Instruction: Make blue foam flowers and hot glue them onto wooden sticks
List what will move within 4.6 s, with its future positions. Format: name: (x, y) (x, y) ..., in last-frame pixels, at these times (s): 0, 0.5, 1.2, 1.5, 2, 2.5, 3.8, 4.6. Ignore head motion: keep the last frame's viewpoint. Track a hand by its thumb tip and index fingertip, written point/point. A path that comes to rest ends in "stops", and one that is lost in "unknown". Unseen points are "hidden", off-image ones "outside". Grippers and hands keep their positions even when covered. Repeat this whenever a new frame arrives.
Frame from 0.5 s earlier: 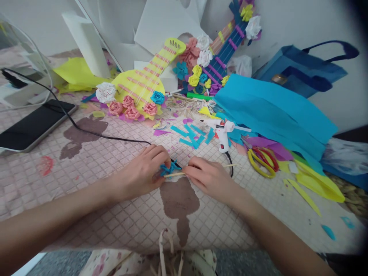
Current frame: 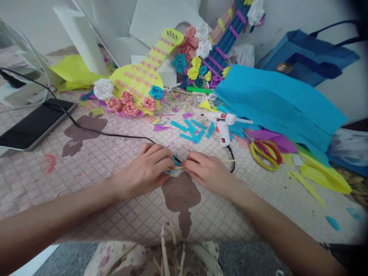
left hand: (173, 173)/(178, 172) (173, 170)/(176, 172) (173, 172)/(175, 170) (170, 173)/(170, 173) (172, 171)/(174, 171) (172, 169)/(175, 170) stops

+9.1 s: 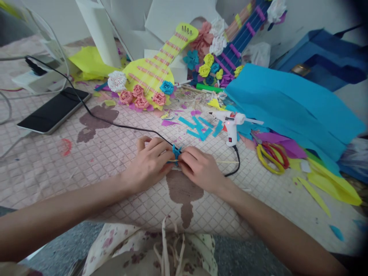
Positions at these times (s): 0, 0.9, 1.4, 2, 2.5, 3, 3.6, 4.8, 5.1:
blue star-shaped foam flower: (176, 153) (177, 154) (177, 155) (177, 154) (177, 156) (177, 155) (177, 155) (178, 158) (179, 160)

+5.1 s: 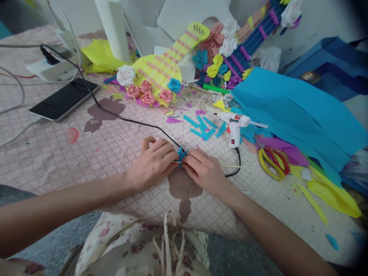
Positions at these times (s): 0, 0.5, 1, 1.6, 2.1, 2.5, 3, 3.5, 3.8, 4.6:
left hand: (184, 161)/(182, 163) (184, 162)/(185, 165) (185, 162)/(184, 166) (184, 166)/(187, 169) (186, 165)/(186, 165) (185, 164)/(186, 165) (187, 165)/(186, 165) stops
right hand: (191, 165)/(190, 168) (191, 166)/(192, 169) (191, 166)/(191, 169) (191, 167)/(190, 169) (192, 166)/(191, 169) (192, 166)/(192, 169) (193, 165)/(193, 167) (188, 169)/(193, 175) (187, 172)/(192, 177) (192, 165)/(189, 168)

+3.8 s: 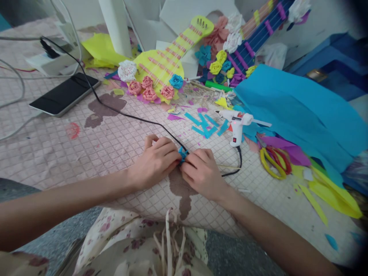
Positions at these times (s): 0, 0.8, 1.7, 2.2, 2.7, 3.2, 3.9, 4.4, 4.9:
thin wooden stick: (208, 163) (208, 162) (207, 163) (210, 165) (210, 165) (256, 151) (254, 150) stops
white hot glue gun: (238, 123) (238, 123) (238, 123) (238, 123) (238, 123) (238, 123) (247, 123) (229, 159) (222, 161)
left hand: (186, 160)/(186, 163) (185, 161)/(184, 164) (186, 160)/(184, 164) (184, 161)/(182, 164) (182, 161)/(182, 164) (183, 162)/(184, 164) (178, 162)/(183, 163) (175, 165)/(182, 164) (175, 164)/(181, 164)
right hand: (188, 169)/(193, 174) (193, 163)/(190, 166) (193, 162)/(190, 165) (195, 165)/(194, 166) (220, 169)/(218, 172) (267, 156)/(265, 154) (243, 134)/(243, 139) (228, 174)/(229, 172) (224, 176)/(230, 175)

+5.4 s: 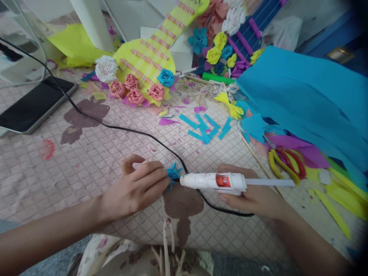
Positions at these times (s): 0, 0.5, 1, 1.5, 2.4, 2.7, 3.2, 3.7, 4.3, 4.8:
blue star-shaped foam flower: (174, 174) (174, 173) (174, 173) (174, 173) (174, 172) (174, 173) (174, 172) (174, 170) (175, 168) (172, 164)
white hot glue gun: (221, 182) (219, 181) (219, 182) (221, 183) (247, 165) (255, 143) (248, 139) stops
left hand: (166, 187)/(176, 182) (167, 184)/(176, 183) (166, 183)/(175, 181) (166, 185)/(176, 183) (171, 182)/(175, 181) (173, 182)/(176, 182) (173, 176)/(174, 180) (173, 174)/(174, 172) (174, 172)/(175, 175) (172, 170)/(176, 159)
right hand: (224, 198)/(232, 195) (223, 195)/(229, 194) (222, 194)/(230, 194) (222, 194)/(233, 194) (243, 181)/(240, 176) (249, 155)/(247, 157) (250, 147)/(248, 144) (249, 149)/(247, 142) stops

